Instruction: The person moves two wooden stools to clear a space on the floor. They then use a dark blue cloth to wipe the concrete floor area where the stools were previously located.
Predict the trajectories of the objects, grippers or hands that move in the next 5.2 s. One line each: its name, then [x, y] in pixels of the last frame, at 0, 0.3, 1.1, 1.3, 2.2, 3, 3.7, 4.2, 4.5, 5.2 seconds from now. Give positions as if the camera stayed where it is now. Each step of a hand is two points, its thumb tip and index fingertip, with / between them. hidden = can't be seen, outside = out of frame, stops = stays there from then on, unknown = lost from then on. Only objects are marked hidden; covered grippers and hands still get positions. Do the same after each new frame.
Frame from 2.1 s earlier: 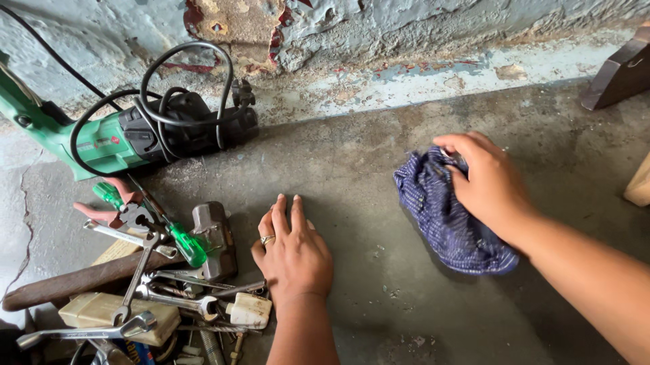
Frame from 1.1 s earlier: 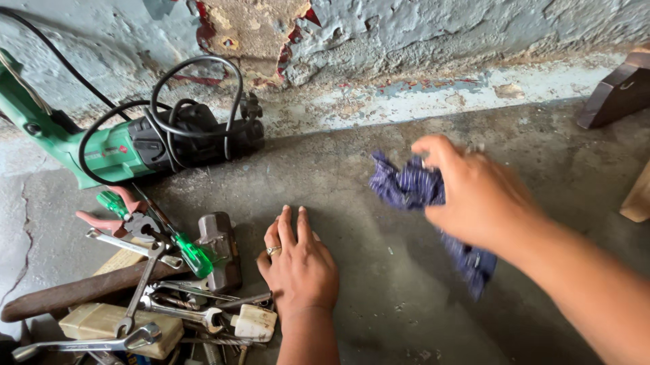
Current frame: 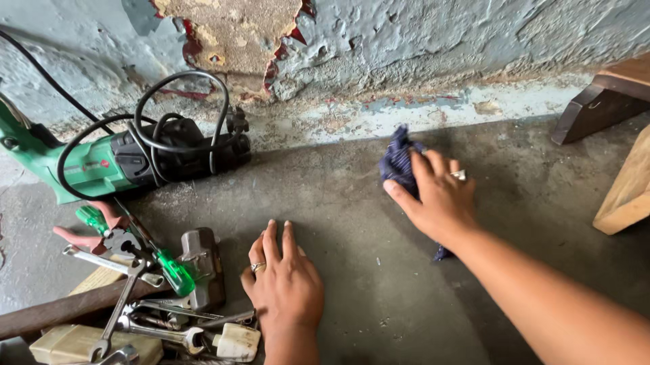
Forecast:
dark blue striped cloth: [403, 172] [345, 240] [288, 198] [252, 217] [262, 280] [360, 232] outside [505, 334] outside outside
left hand: [298, 251]/[284, 223] [295, 253]/[281, 222] [238, 335]/[246, 312] [226, 319]/[236, 309] [193, 320]/[213, 294] [246, 307]/[255, 277] [271, 301]/[264, 282] stops
right hand: [393, 188]/[412, 151] [362, 265]/[358, 234] [300, 216]/[285, 185] [262, 236]/[237, 213] [295, 292]/[253, 288] [387, 230]/[348, 229] outside/[308, 359] [480, 320]/[485, 273] outside/[374, 337] outside/[531, 358]

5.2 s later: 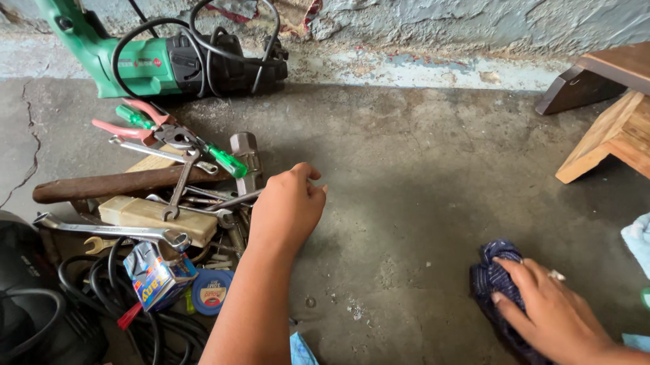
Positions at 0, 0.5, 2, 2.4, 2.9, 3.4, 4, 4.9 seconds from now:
dark blue striped cloth: [500, 289] [350, 273] [385, 196] [342, 255] [403, 218] [335, 260] [390, 186] [538, 230]
right hand: [496, 296]/[497, 256] [350, 294]/[354, 252] [408, 204]/[380, 169] [347, 267]/[314, 250] [416, 219]/[388, 188] [361, 270]/[332, 242] [389, 172]/[375, 144] [558, 212]/[555, 183]

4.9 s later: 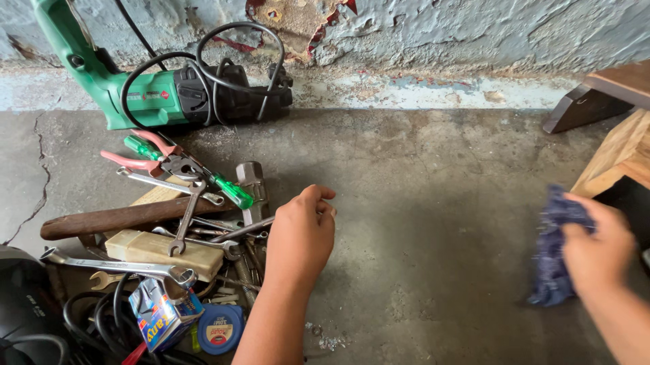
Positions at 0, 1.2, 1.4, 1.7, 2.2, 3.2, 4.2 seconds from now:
dark blue striped cloth: [556, 248] [531, 228] [498, 220] [377, 202] [512, 161] [460, 144] [408, 140]
left hand: [329, 211]/[329, 196] [358, 229]/[337, 191] [357, 227]/[333, 188] [357, 224]/[333, 190] [352, 227]/[331, 193] [350, 226]/[329, 192] [346, 204]/[325, 188]
right hand: [575, 230]/[571, 200] [531, 210]/[560, 187] [475, 220]/[526, 188] [376, 212]/[393, 167] [522, 166]/[519, 147] [461, 141]/[458, 115] [416, 134]/[412, 114]

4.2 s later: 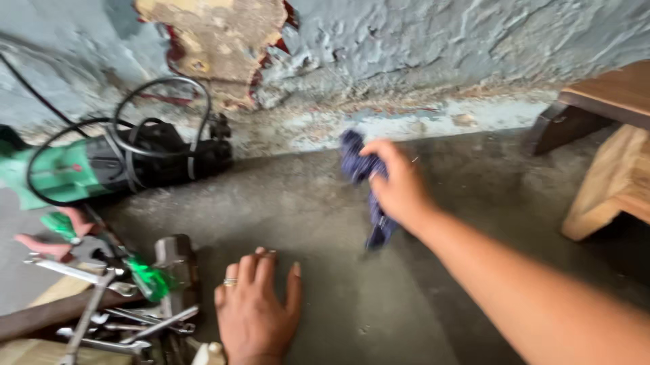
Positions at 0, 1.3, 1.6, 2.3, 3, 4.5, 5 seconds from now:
dark blue striped cloth: [368, 182] [322, 156] [250, 198] [313, 351] outside outside outside
left hand: [295, 270]/[271, 252] [293, 266]/[238, 231] [295, 270]/[242, 233] [254, 271]/[241, 248] [259, 277]/[254, 250] [260, 281]/[258, 253] [279, 272]/[262, 250]
right hand: [377, 174]/[368, 154] [324, 156]/[307, 128] [264, 219]/[246, 199] outside outside outside outside

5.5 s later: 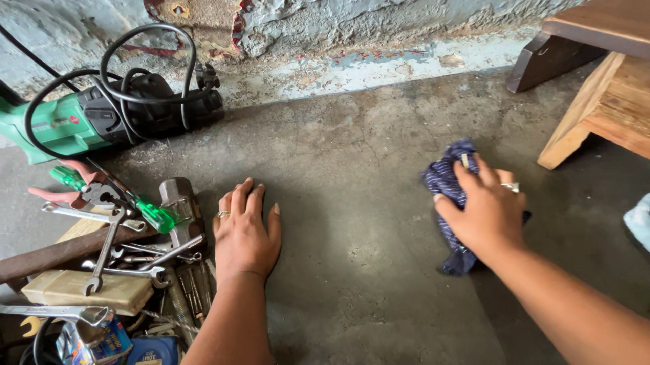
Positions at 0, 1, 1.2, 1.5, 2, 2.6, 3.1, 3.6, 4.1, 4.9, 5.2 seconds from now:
dark blue striped cloth: [453, 201] [363, 234] [323, 279] [340, 297] [392, 200] [391, 199] [388, 195] [380, 171] [378, 153] [307, 198] [414, 164]
left hand: [274, 209]/[259, 188] [276, 211]/[261, 189] [275, 210]/[259, 188] [275, 212]/[260, 189] [275, 211]/[260, 189] [278, 211]/[261, 188] [281, 191]/[255, 174] [289, 193]/[266, 173] [291, 193]/[266, 173] [283, 195]/[260, 159] [285, 195]/[261, 164]
right hand: [439, 201]/[455, 166] [371, 230]/[353, 213] [336, 290]/[316, 275] [337, 280]/[305, 269] [399, 204]/[388, 174] [392, 202]/[394, 171] [390, 200]/[392, 169] [383, 176]/[382, 149] [380, 156]/[381, 131] [300, 195]/[287, 177] [424, 155]/[419, 138]

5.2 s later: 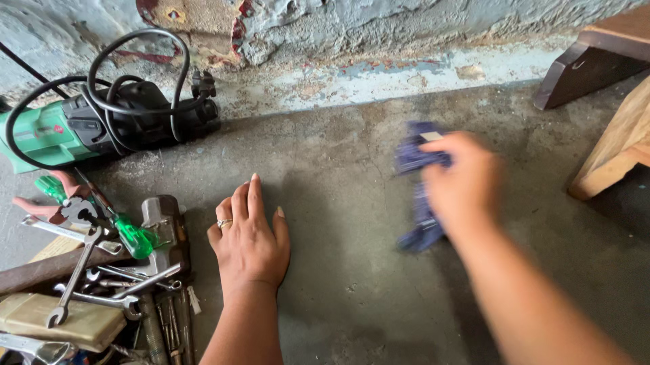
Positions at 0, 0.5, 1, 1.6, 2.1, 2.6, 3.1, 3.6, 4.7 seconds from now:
dark blue striped cloth: [422, 182] [365, 177] [315, 175] [247, 339] [433, 313] [292, 336] outside outside [373, 258]
left hand: [276, 213]/[250, 178] [275, 214]/[243, 171] [269, 217]/[238, 173] [120, 293]/[104, 267] [222, 238]/[212, 212] [243, 243]/[236, 228] [241, 237]/[249, 234] [185, 238]/[236, 229] [275, 295]/[277, 273]
right hand: [434, 172]/[429, 153] [356, 177]/[362, 159] [313, 172]/[304, 148] [237, 363]/[203, 352] [420, 286]/[419, 250] [332, 355]/[292, 322] outside/[267, 355] outside/[258, 355] [367, 296]/[346, 234]

